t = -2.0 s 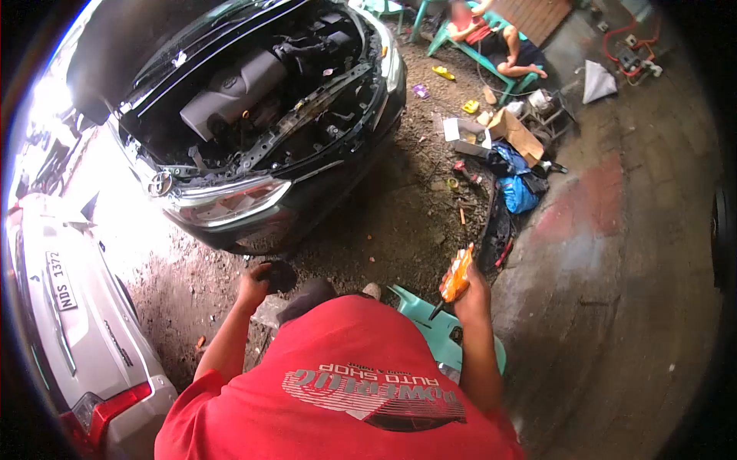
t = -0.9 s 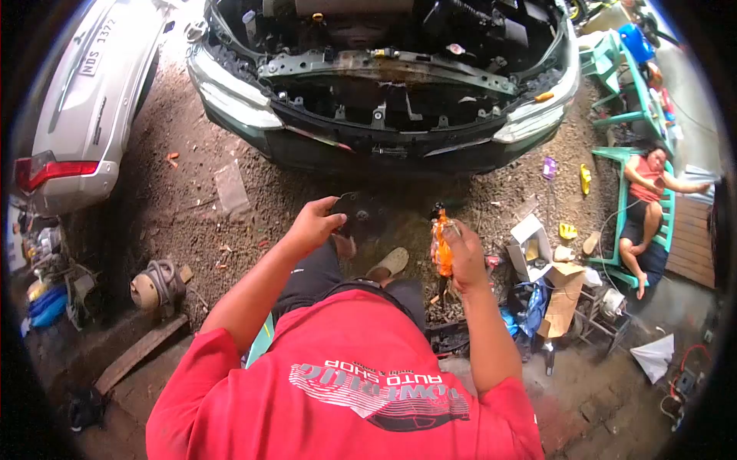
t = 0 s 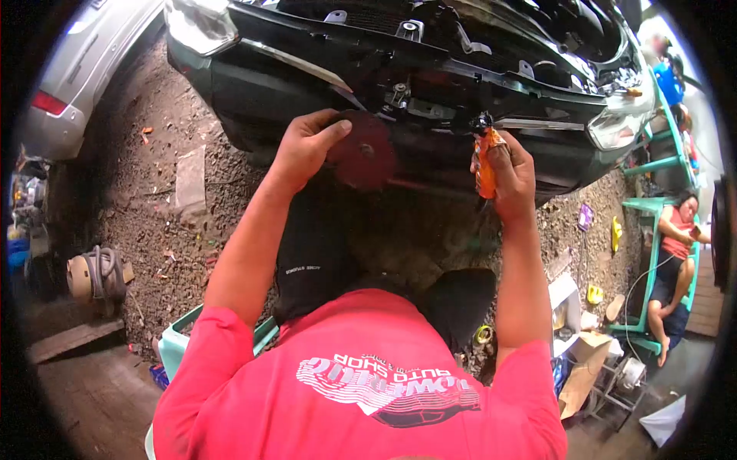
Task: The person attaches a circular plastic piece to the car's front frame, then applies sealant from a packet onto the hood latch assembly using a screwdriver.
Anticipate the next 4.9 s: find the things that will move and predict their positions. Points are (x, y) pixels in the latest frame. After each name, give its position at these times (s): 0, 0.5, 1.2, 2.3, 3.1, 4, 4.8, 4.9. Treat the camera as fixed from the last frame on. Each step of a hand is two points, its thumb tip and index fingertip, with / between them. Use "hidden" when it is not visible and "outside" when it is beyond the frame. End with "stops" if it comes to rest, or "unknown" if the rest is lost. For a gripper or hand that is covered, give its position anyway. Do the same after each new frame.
dark round plastic disc: (363, 151) (372, 154) (377, 178) hidden (319, 9) (326, 11) (326, 7) (322, 6)
orange sealant packet: (486, 162) (472, 170) (458, 195) (425, 151) (417, 147) (337, 250) (330, 269) (334, 254)
crumpled black tip cover: (483, 122) (465, 130) (448, 147) (435, 100) (442, 99) (361, 207) (352, 251) (352, 239)
left hand: (348, 122)/(354, 122) (348, 123)/(354, 119) (369, 177)/(369, 149) outside outside outside stops
right hand: (494, 144)/(478, 141) (473, 157)/(466, 157) (458, 177)/(449, 181) (432, 128)/(426, 138) (446, 120)/(425, 114) (388, 222)/(321, 244) (362, 268)/(334, 260) (351, 247)/(341, 236)

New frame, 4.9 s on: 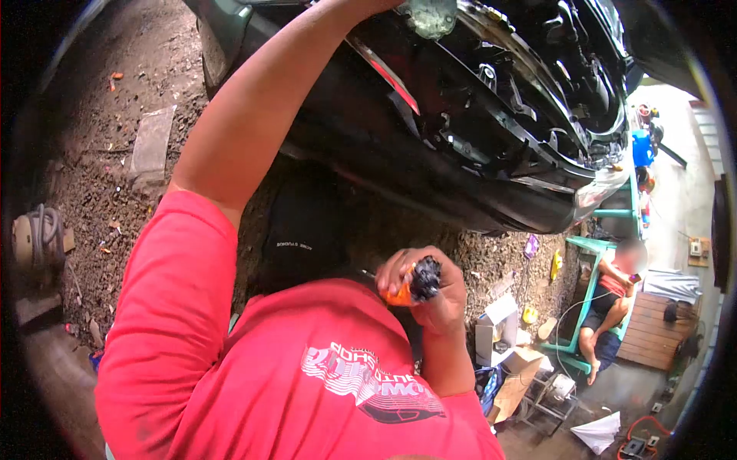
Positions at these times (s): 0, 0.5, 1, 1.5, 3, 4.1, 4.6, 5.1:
orange sealant packet: (403, 289) (452, 184) (459, 187) (461, 191) (451, 203) (455, 184) (464, 181) (461, 185)
crumpled black tip cover: (425, 277) (459, 159) (477, 146) (485, 159) (477, 169) (472, 152) (477, 161) (468, 168)
right hand: (434, 288)/(403, 269) (460, 172)/(454, 170) (464, 174)/(466, 158) (469, 179)/(465, 165) (482, 190)/(457, 176) (467, 162)/(459, 156) (473, 171)/(471, 157) (464, 178)/(467, 166)

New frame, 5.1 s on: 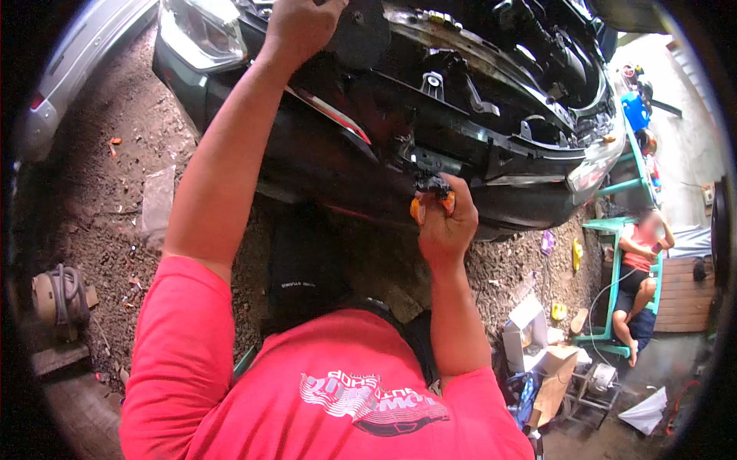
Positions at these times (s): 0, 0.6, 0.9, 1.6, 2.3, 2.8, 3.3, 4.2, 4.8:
dark round plastic disc: (358, 32) (351, 232) (374, 329) (391, 312) (373, 328) (378, 329) (382, 329) (362, 326) (332, 275)
orange sealant packet: (427, 202) (452, 249) (449, 263) (444, 276) (437, 295) (447, 297) (440, 297) (433, 294) (455, 301)
crumpled black tip cover: (431, 184) (448, 232) (442, 251) (433, 267) (425, 285) (436, 288) (425, 284) (414, 269) (367, 189)
left hand: outside (368, 188)/(390, 162) (419, 303)/(441, 248) (419, 278)/(425, 264) (409, 290)/(413, 280) (425, 304)/(430, 291) (409, 289)/(412, 280) (404, 270)/(399, 263) (351, 198)/(354, 200)
right hand: (429, 195)/(429, 183) (453, 240)/(456, 231) (442, 258)/(447, 245) (436, 274)/(440, 260) (432, 295)/(433, 281) (443, 300)/(444, 283) (434, 303)/(436, 285) (422, 305)/(428, 286) (459, 296)/(453, 281)

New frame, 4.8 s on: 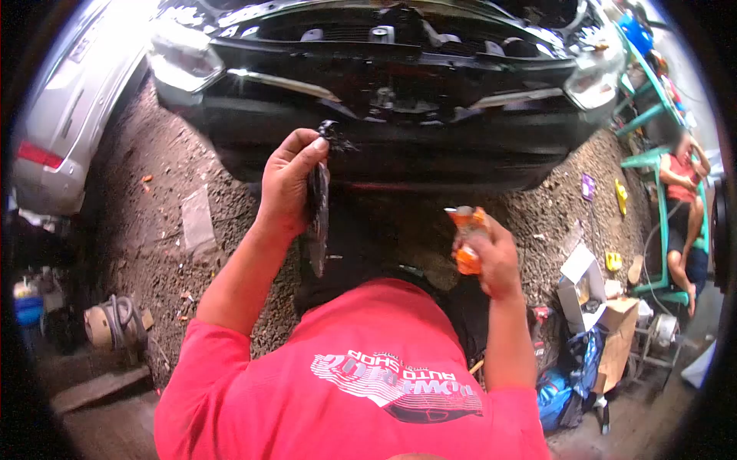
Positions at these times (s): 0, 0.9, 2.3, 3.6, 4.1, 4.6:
dark round plastic disc: (318, 219) (268, 263) (349, 276) (339, 270) (326, 272) (332, 273)
orange sealant packet: (468, 238) (459, 246) (404, 223) (397, 223) (380, 224) (386, 227)
left hand: (319, 144)/(324, 147) (258, 239)/(253, 233) (403, 228)/(412, 221) (402, 224)/(418, 201) (383, 233)/(400, 197) (386, 228)/(404, 204)
right hand: (469, 231)/(461, 218) (460, 246)/(461, 220) (392, 252)/(387, 223) (401, 217)/(392, 194) (399, 220)/(371, 197) (406, 207)/(387, 191)

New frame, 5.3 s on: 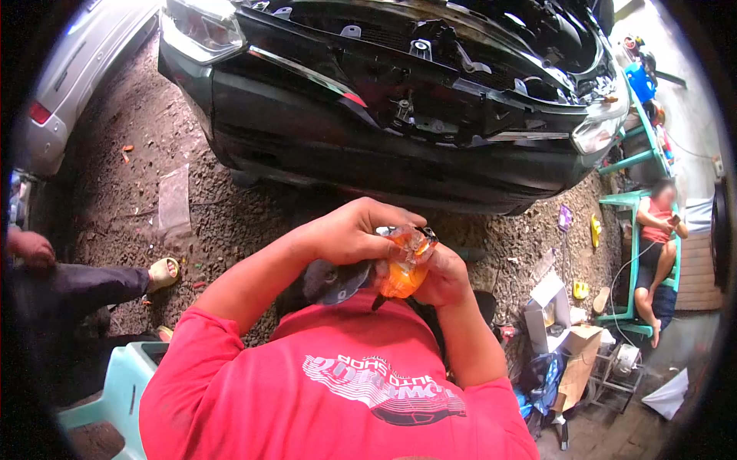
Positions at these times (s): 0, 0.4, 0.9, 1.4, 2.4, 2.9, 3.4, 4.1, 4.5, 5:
dark round plastic disc: (336, 279) (314, 261) (318, 284) (315, 273) hidden hidden hidden (330, 21) (315, 20) (300, 8)
orange sealant packet: (405, 262) (422, 223) (441, 197) (432, 184) (425, 147) (435, 171) (444, 193) (515, 288) (494, 282) (481, 279)
left hand: (401, 250)/(423, 229) (363, 203)/(369, 182) (341, 239)/(333, 235) (327, 295)/(314, 246) outside unknown
right hand: (439, 251)/(380, 239) (430, 212)/(411, 204) (441, 185)/(431, 176) (444, 173)/(433, 155) (425, 136)/(426, 128) unknown

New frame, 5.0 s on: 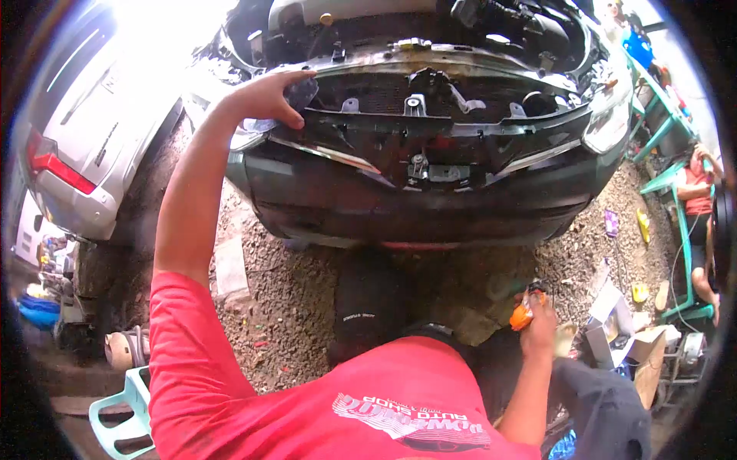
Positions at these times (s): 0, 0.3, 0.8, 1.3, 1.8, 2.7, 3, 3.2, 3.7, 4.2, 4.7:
dark round plastic disc: (301, 93) (324, 43) (296, 42) (257, 64) (228, 85) hidden hidden hidden hidden hidden hidden
orange sealant packet: (524, 310) (521, 314) (525, 340) (524, 338) (521, 336) (511, 309) (514, 292) (494, 229) (451, 164) (431, 165) (423, 183)
left hand: (296, 124)/(315, 72) (333, 72)/(331, 18) (312, 49)/(295, 41) (234, 89)/(226, 83) (238, 107)/(229, 92) (495, 331)/(505, 292) (503, 324)/(520, 288) (490, 259)/(492, 234) (450, 199)/(440, 183) (434, 202)/(421, 186) (437, 204)/(422, 185)
right hand: (537, 297)/(533, 292) (531, 298)/(526, 294) (536, 326)/(531, 322) (537, 324)/(531, 321) (532, 321)/(526, 320) (524, 315)/(538, 293) (527, 347)/(554, 324) (555, 355)/(564, 355) (532, 380)/(513, 375) (529, 381)/(529, 385) (539, 388)/(543, 388)

